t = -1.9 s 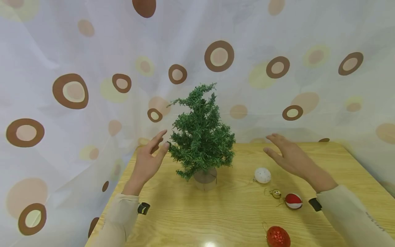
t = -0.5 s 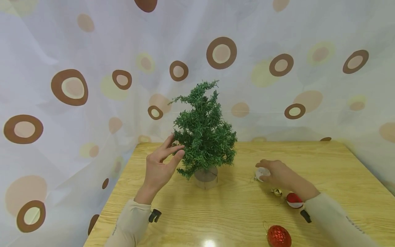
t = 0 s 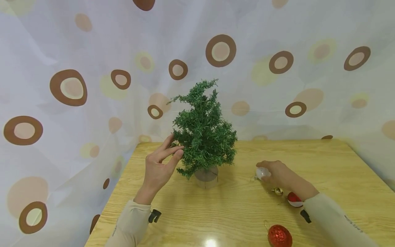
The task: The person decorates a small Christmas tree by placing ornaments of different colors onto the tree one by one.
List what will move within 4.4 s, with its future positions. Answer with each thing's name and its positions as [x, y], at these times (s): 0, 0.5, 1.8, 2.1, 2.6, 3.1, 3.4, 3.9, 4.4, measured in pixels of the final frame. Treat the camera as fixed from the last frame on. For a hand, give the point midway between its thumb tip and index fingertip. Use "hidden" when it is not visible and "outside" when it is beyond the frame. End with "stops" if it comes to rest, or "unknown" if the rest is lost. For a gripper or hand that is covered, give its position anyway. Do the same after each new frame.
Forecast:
white ball ornament: [263, 173] [264, 166] [255, 149] [255, 146] [255, 140] [251, 140] stops
right hand: [261, 170] [261, 163] [256, 147] [257, 144] [257, 138] [254, 138] stops

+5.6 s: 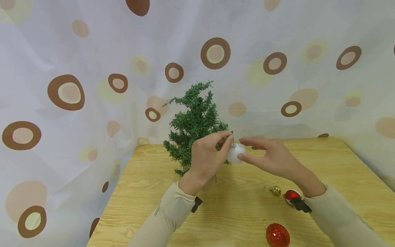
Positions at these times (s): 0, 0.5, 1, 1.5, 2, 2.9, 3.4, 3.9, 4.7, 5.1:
white ball ornament: [236, 153] [234, 160] [231, 163] [229, 163] [225, 170] [221, 174] [221, 177] [219, 176] stops
left hand: [235, 136] [236, 140] [233, 146] [224, 148] [220, 153] [218, 161] [220, 163] [210, 150] [194, 142] [194, 144]
right hand: [242, 148] [238, 147] [236, 150] [232, 149] [228, 154] [225, 161] [225, 165] stops

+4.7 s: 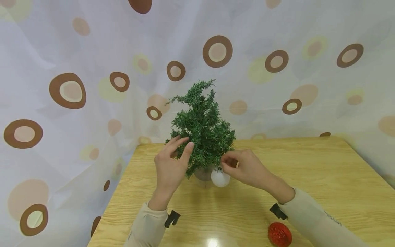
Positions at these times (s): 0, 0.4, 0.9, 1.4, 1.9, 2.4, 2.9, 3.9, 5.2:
small gold ornament: [278, 189] [278, 189] [278, 189] [278, 189] [278, 189] [278, 189] [278, 189] [278, 185] [275, 173]
right hand: [226, 164] [225, 165] [233, 159] [251, 160] [262, 165] [269, 174] [272, 177] [275, 185] [272, 173]

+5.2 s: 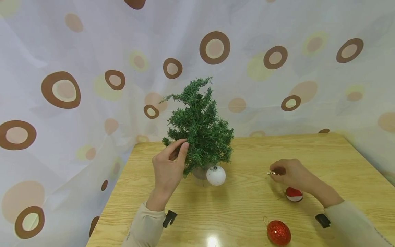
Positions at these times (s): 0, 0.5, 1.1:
small gold ornament: [273, 173] [267, 166] [263, 142]
right hand: [270, 173] [266, 166] [259, 144]

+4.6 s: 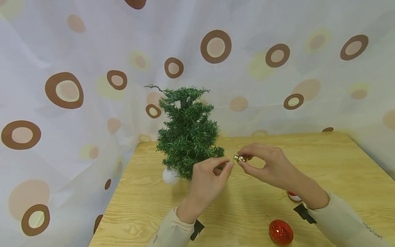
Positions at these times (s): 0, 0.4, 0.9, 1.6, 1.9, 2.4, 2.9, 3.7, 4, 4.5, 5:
small gold ornament: [239, 158] [238, 160] [236, 165] [232, 175] [231, 176] [227, 177] [224, 176] [223, 178] stops
left hand: [236, 161] [235, 161] [231, 158] [237, 161] [235, 163] [231, 163] [225, 166] stops
right hand: [242, 159] [241, 160] [239, 165] [236, 168] [235, 165] [230, 166] [228, 166] [228, 168] stops

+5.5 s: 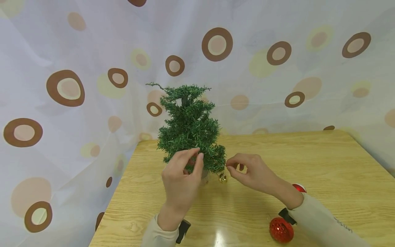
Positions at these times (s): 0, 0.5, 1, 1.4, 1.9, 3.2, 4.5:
left hand: [206, 151] [190, 143] [183, 140] [182, 140] [180, 139] [181, 141] [183, 141]
right hand: [231, 166] [231, 166] [234, 166] [240, 165] [258, 164] [288, 174] [292, 185]

